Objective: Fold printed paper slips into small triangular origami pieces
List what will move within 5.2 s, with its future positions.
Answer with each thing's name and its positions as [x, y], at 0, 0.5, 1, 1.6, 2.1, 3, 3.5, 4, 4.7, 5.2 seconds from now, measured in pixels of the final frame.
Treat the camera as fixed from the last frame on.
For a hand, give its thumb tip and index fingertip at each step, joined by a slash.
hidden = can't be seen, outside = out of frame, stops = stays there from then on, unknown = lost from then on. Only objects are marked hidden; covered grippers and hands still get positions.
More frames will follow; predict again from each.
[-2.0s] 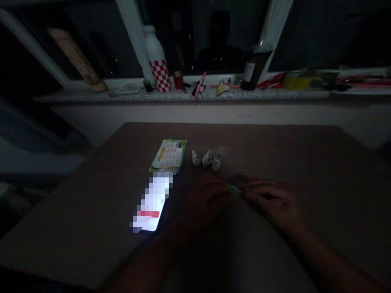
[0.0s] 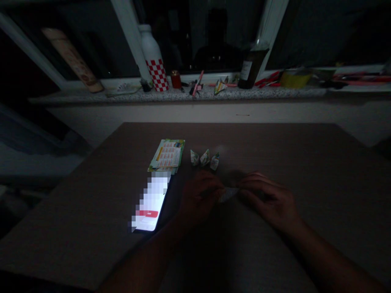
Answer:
printed paper slip with green border: [229, 194] [228, 192] [229, 193] [230, 191] [230, 190] [228, 185] [226, 183] [226, 181] [228, 181] [229, 181]
left hand: [225, 189]/[224, 192] [224, 189]/[225, 190] [225, 188]/[225, 189] [224, 186]/[222, 188] [221, 184]/[220, 185] [220, 183]/[219, 184] [216, 181]/[216, 182] [214, 179]/[215, 180] [216, 183]/[216, 183] [216, 182]/[215, 181]
right hand: [243, 193]/[238, 190] [243, 193]/[237, 193] [241, 192]/[237, 193] [240, 192]/[236, 192] [239, 191]/[236, 191] [238, 189]/[235, 188] [236, 188]/[233, 188] [237, 187]/[235, 188] [244, 182]/[243, 184] [245, 184]/[244, 186]

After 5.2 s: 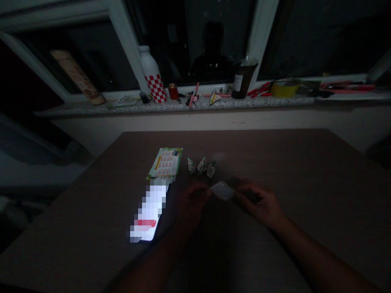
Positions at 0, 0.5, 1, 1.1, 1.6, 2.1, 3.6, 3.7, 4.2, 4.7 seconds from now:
printed paper slip with green border: [222, 190] [223, 193] [226, 196] [226, 197] [227, 204] [225, 206] [227, 205] [228, 202] [226, 198] [217, 195]
left hand: [210, 191]/[209, 190] [211, 194]/[209, 192] [215, 195]/[215, 195] [216, 198]/[217, 197] [223, 207]/[223, 204] [220, 208]/[222, 206] [216, 208]/[217, 210] [214, 206]/[216, 208] [212, 203]/[213, 202] [221, 210]/[223, 209]
right hand: [237, 193]/[236, 195] [238, 194]/[238, 196] [237, 197]/[238, 198] [236, 198]/[236, 198] [235, 208]/[234, 208] [231, 209]/[230, 208] [239, 207]/[239, 211] [241, 205]/[242, 210] [241, 195]/[241, 194] [226, 207]/[219, 198]

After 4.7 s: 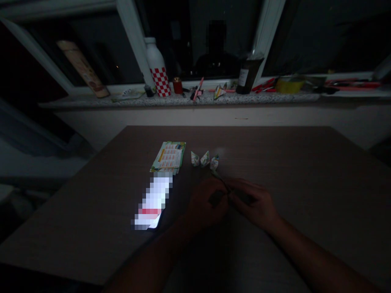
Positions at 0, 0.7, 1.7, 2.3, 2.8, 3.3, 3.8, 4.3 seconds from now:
printed paper slip with green border: [222, 182] hidden hidden [226, 189] [229, 190] [227, 187] [230, 191] [232, 190]
left hand: [226, 196]/[228, 195] [225, 196]/[224, 197] [224, 196]/[222, 196] [213, 189]/[212, 189] [218, 187]/[217, 176] [221, 187]/[220, 189] [226, 194]/[228, 194] [221, 196]/[225, 197]
right hand: [231, 194]/[225, 185] [231, 198]/[227, 195] [232, 201]/[228, 199] [240, 196]/[235, 196] [242, 187]/[242, 187] [237, 186]/[236, 187] [235, 195]/[234, 192] [247, 180]/[247, 182]

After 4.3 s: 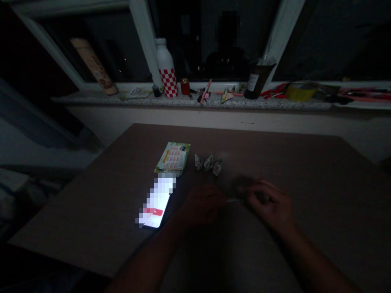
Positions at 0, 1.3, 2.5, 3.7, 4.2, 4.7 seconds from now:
printed paper slip with green border: [234, 199] [229, 197] [229, 198] [230, 203] [226, 199] [223, 197]
left hand: [223, 204]/[227, 206] [225, 199]/[223, 198] [226, 195]/[226, 199] [220, 203]/[226, 184] [220, 198]/[217, 192] [213, 205]/[221, 196]
right hand: [249, 191]/[249, 193] [237, 202]/[233, 199] [237, 193]/[237, 190] [240, 193]/[236, 184] [232, 205]/[228, 196] [233, 208]/[225, 201]

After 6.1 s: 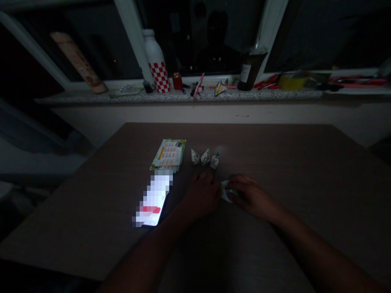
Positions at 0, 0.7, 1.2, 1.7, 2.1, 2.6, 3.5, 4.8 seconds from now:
left hand: [221, 191]/[218, 190] [219, 190]/[218, 189] [220, 190]/[218, 189] [219, 190]/[218, 188] [220, 191]/[218, 189] [220, 190]/[218, 189] [224, 194]/[217, 189] [213, 188]/[214, 189]

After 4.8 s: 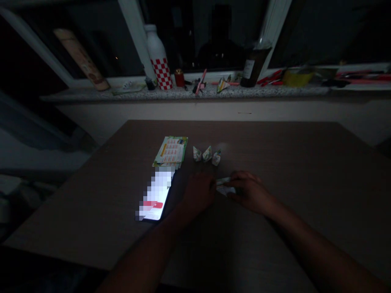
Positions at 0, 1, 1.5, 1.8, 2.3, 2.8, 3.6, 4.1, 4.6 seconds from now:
printed paper slip with green border: [225, 186] [229, 189] [228, 182] [229, 183] [229, 186] [230, 189] [233, 188] [233, 183] [234, 180]
left hand: [213, 184]/[214, 185] [227, 201]/[222, 187] [224, 186]/[223, 186] [226, 189]/[226, 188] [228, 193]/[227, 193] [225, 191]/[225, 190] [229, 193]/[230, 189] [223, 185]/[224, 186] [223, 184]/[224, 169]
right hand: [230, 194]/[222, 185] [235, 201]/[224, 188] [234, 188]/[230, 187] [233, 190]/[231, 189] [234, 196]/[229, 196] [237, 199]/[234, 199] [239, 190]/[238, 191] [242, 181]/[243, 174] [240, 179]/[244, 157]

